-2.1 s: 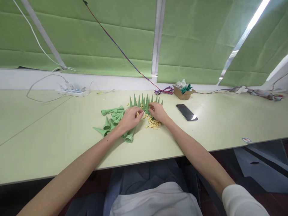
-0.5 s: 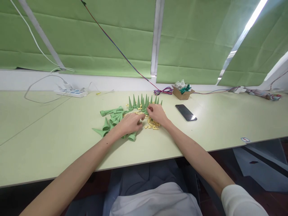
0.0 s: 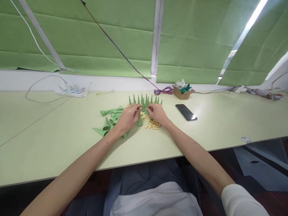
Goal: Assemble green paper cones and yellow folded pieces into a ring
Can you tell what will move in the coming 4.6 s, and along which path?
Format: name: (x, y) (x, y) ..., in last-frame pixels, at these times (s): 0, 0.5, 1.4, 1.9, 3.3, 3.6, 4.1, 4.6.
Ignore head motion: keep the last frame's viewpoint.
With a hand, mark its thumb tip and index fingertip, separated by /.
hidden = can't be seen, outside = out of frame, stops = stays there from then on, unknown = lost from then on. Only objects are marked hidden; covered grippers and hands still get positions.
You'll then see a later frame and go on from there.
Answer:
green paper cone: (140, 120) (140, 120) (139, 119) (139, 116) (139, 118) (136, 115) stops
left hand: (140, 109)/(143, 108) (142, 112)/(143, 109) (144, 112)/(136, 117) (143, 115)/(140, 117) (143, 113)/(137, 118) (141, 108)/(135, 115) (139, 108)/(136, 112) (139, 106)/(135, 111)
right hand: (148, 109)/(148, 112) (147, 112)/(145, 113) (147, 117)/(141, 114) (146, 117)/(140, 115) (145, 117)/(143, 119) (142, 111)/(143, 114) (140, 109)/(142, 109) (140, 109)/(142, 109)

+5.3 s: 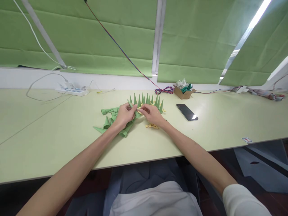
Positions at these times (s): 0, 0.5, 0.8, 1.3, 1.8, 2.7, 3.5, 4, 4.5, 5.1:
green paper cone: (135, 112) (138, 112) (139, 110) (142, 108) (142, 108) (140, 110) (143, 103) (144, 109) (145, 110) (143, 104)
left hand: (138, 105)/(136, 108) (141, 103)/(138, 111) (139, 101)/(141, 110) (139, 101)/(137, 112) (145, 108)/(140, 112) (144, 103)/(140, 110) (145, 108)/(143, 106) (144, 105)/(142, 114) (147, 111)/(141, 112) (144, 106)/(143, 112)
right hand: (139, 110)/(141, 114) (142, 109)/(146, 115) (143, 106)/(147, 114) (145, 102)/(147, 109) (145, 101)/(149, 109) (143, 103)/(146, 110) (146, 102)/(150, 111) (145, 101)/(148, 108) (146, 103)/(152, 110) (146, 100)/(147, 107)

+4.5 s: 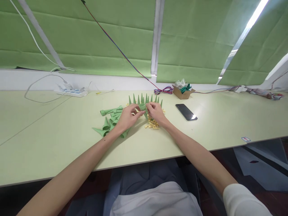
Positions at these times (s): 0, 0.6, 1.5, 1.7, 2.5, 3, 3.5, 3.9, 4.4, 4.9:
green paper cone: (144, 110) (142, 104) (143, 107) (143, 105) (144, 111) (143, 109) (143, 105) (142, 107) (143, 107) (145, 105)
left hand: (146, 111)/(140, 112) (143, 106)/(142, 113) (145, 110)/(142, 111) (144, 109)/(142, 107) (145, 107)/(141, 115) (145, 111)/(142, 109) (142, 104)/(142, 113) (144, 104)/(142, 112) (144, 110)/(142, 111) (142, 108)/(140, 109)
right hand: (145, 103)/(151, 110) (145, 101)/(146, 108) (145, 105)/(151, 112) (144, 103)/(149, 111) (144, 101)/(149, 109) (144, 103)/(151, 110) (145, 101)/(147, 109) (144, 101)/(148, 110) (143, 104)/(152, 111) (148, 97)/(151, 107)

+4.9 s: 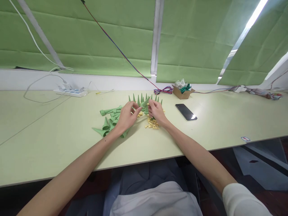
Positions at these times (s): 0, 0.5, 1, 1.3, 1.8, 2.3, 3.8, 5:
left hand: (142, 108)/(139, 109) (145, 105)/(142, 115) (146, 111)/(140, 115) (145, 111)/(142, 110) (142, 103)/(142, 111) (146, 109)/(140, 113) (146, 108)/(140, 114) (143, 104)/(143, 112)
right hand: (147, 97)/(151, 107) (144, 102)/(146, 109) stops

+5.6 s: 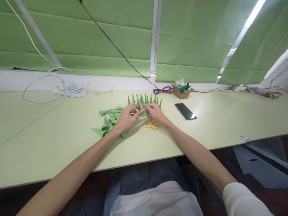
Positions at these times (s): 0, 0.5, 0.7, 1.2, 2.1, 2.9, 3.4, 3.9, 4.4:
left hand: (145, 111)/(141, 113) (142, 108)/(140, 109) (141, 104)/(141, 116) (143, 106)/(141, 115) (142, 110)/(139, 107) (145, 110)/(139, 114) (142, 111)/(141, 106) (144, 106)/(143, 115) (145, 114)/(141, 112)
right hand: (141, 103)/(150, 111) (145, 99)/(149, 108) (144, 100)/(147, 109) stops

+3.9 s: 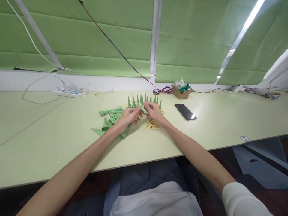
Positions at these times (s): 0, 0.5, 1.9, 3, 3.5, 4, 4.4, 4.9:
left hand: (144, 106)/(143, 115) (145, 114)/(141, 112) (145, 110)/(139, 115) (143, 105)/(142, 115) (147, 114)/(142, 115) (145, 112)/(140, 110) (146, 113)/(139, 111) (142, 103)/(141, 111)

